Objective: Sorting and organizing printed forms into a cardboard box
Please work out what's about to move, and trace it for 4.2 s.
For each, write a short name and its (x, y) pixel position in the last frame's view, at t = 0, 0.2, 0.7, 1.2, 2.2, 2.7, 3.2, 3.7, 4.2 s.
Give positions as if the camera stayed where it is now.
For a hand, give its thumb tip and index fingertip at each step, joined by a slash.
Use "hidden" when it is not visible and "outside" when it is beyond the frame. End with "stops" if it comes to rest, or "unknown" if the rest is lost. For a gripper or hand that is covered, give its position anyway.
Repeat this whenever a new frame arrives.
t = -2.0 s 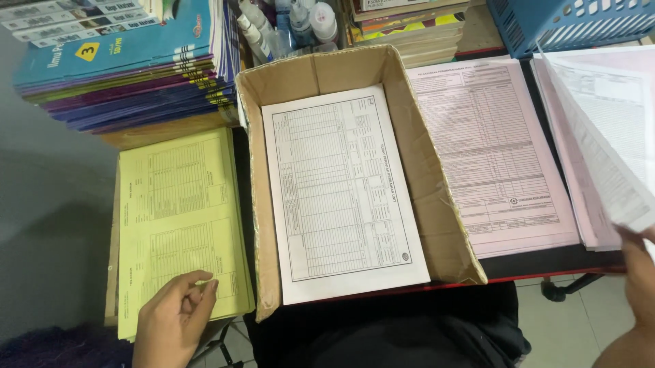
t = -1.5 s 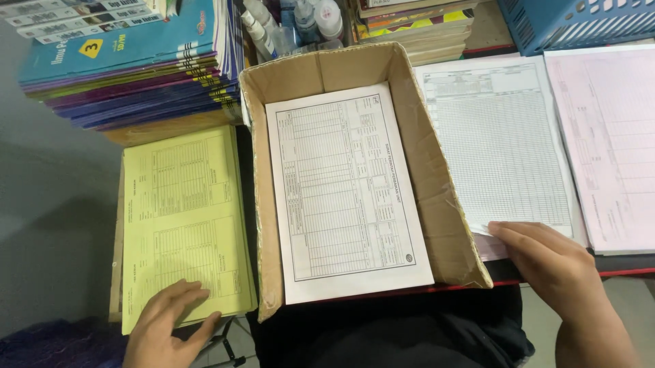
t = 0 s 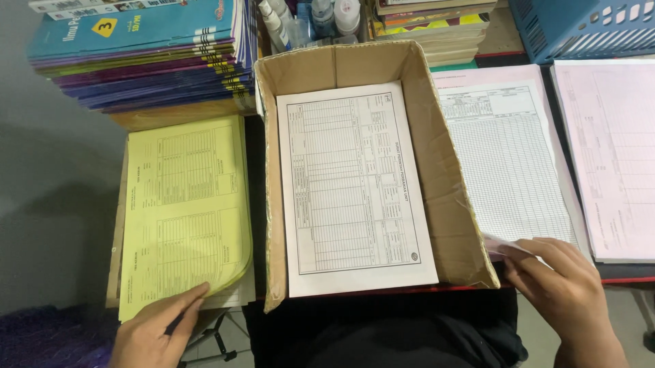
white grid form: (507, 169) (508, 166) (514, 153) (498, 158) (507, 136) (440, 161) (348, 186) (343, 201) (346, 194)
pink checklist form: (496, 248) (502, 237) (532, 192) (498, 213) (522, 186) (491, 269) (320, 253) hidden hidden
yellow two-part form: (186, 213) (187, 212) (187, 211) (172, 217) (355, 183) (352, 192) (306, 291) stops
left hand: (202, 311)/(206, 287) (201, 306)/(198, 289) (183, 295)/(178, 284) (128, 274)/(116, 271) (406, 279)/(411, 273) (404, 315)/(415, 302) outside outside (258, 319)/(225, 248)
right hand: (508, 256)/(518, 263) (527, 248)/(527, 252) (561, 225)/(565, 238) (515, 222)/(524, 227) (538, 220)/(536, 235) (493, 289)/(481, 266) (348, 296)/(338, 282) (358, 312)/(321, 271) (422, 335)/(423, 327)

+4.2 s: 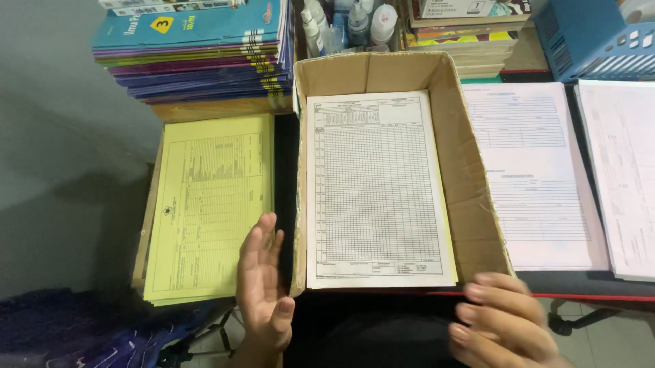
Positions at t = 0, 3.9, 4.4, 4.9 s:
yellow form with crest: (213, 206) (264, 181) (366, 176) (331, 205)
pink form with blue stamp: (622, 179) hidden (569, 168) (443, 205)
left hand: (288, 299)/(258, 231) (281, 299)/(286, 294) (420, 269)/(426, 272) (420, 353)/(410, 310)

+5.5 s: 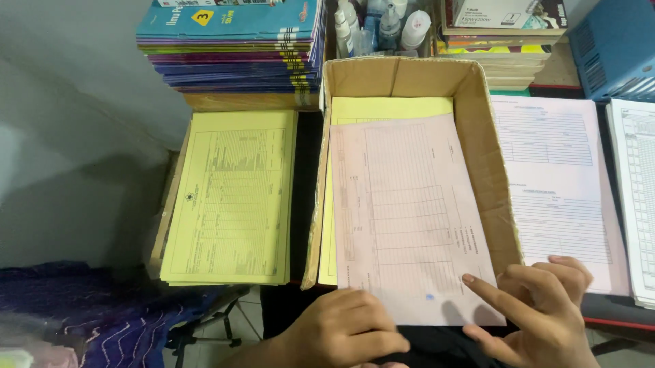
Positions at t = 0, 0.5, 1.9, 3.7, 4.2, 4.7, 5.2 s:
pink form with blue stamp: (409, 220) (392, 192) stops
white grid form: (637, 194) (637, 194) hidden outside outside outside outside
left hand: (405, 361)/(402, 339) (375, 293)/(400, 268) (267, 280)/(267, 246) (276, 247)/(275, 227) (277, 243)/(275, 227) stops
right hand: (465, 328)/(474, 280) (605, 286)/(621, 264) unknown

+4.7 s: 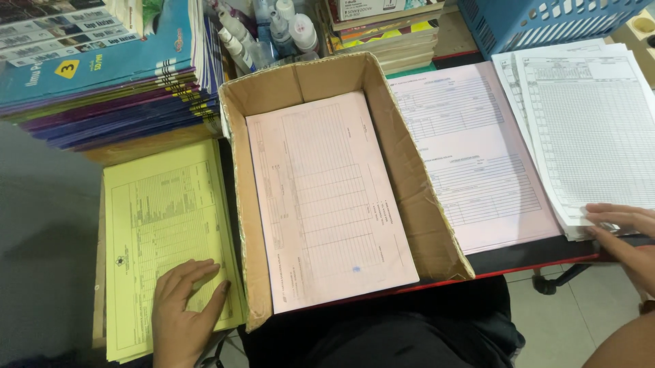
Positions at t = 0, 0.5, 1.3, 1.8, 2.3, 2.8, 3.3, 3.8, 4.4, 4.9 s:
white grid form: (594, 138) (585, 114) (349, 194) (334, 208) (332, 199) stops
white grid form: hidden (528, 161) (528, 161) (528, 161) (528, 161) (528, 161) (528, 161) (528, 161) (572, 143) (575, 145)
left hand: (224, 286)/(217, 269) (226, 283)/(219, 267) (227, 282)/(221, 266) (226, 282)/(220, 267) (225, 283)/(220, 265) (210, 332)/(203, 279) (317, 312)/(250, 263) (316, 314)/(245, 261) (319, 311)/(248, 261) (311, 314)/(248, 255)
right hand: (593, 226)/(590, 213) (642, 226)/(634, 218) (334, 317)/(310, 297) (345, 346)/(299, 315) (354, 338)/(329, 319) (495, 253)/(497, 226) (403, 288)/(449, 240) (428, 310)/(472, 235) (560, 234)/(576, 200) (574, 229)/(574, 211)

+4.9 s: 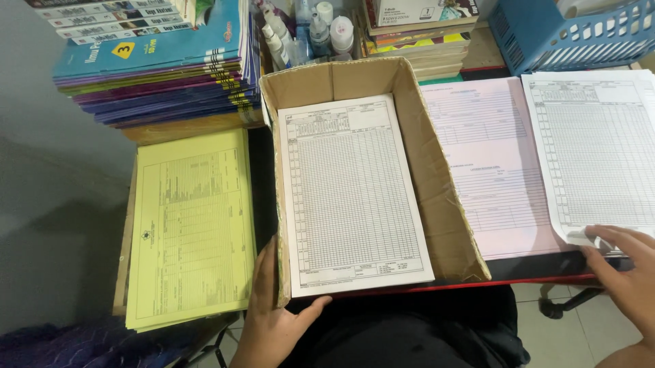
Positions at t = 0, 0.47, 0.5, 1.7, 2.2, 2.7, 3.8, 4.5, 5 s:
white grid form: (599, 158) (587, 145) (586, 144) (493, 159) (496, 171) (499, 169) (485, 158) (482, 157) (483, 163)
pink two-part form: (489, 167) (489, 167) (489, 167) (489, 167) (489, 167) (489, 167) (487, 203) (479, 203) (481, 230)
left hand: (326, 301)/(272, 238) (323, 314)/(262, 237) (321, 318)/(260, 238) (247, 305)/(223, 257) (206, 304)/(216, 285) (208, 282)/(210, 272) (209, 289)/(215, 277) (197, 288)/(184, 297) (191, 276)/(172, 267)

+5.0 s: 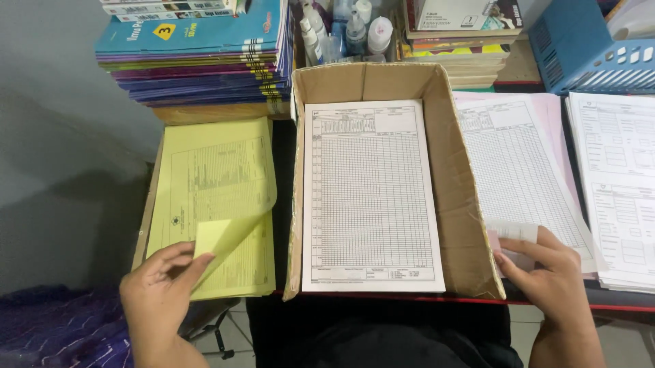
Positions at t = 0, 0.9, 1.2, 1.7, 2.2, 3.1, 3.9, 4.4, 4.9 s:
white grid form: (517, 182) (515, 169) (505, 179) (493, 55) (399, 171) (410, 201) (379, 206) (380, 209) (381, 211)
yellow form with crest: (213, 199) (342, 207) (370, 201) (373, 188) (377, 109) stops
pink two-part form: (507, 250) (516, 218) (508, 235) (551, 187) (380, 297) (327, 247) (436, 147) (435, 145) (438, 151)
white form with boxes: (617, 186) (607, 162) (539, 173) (579, 91) (470, 195) (514, 205) (578, 156) (569, 198) (564, 174)
left hand: (209, 259)/(192, 248) (393, 303)/(406, 295) (397, 280)/(408, 279) (410, 279)/(417, 271) (412, 327)/(413, 296) (368, 302)/(350, 306) (372, 309)/(384, 278) (370, 321)/(380, 276) (367, 305)/(386, 292)
right hand: (497, 257)/(498, 245) (522, 241)/(533, 242) (508, 249)/(529, 222) (641, 228)/(614, 225) (422, 331)/(402, 313) (506, 354)/(548, 266) (635, 257)/(634, 243) (620, 277)/(638, 245) (596, 260)/(625, 226)

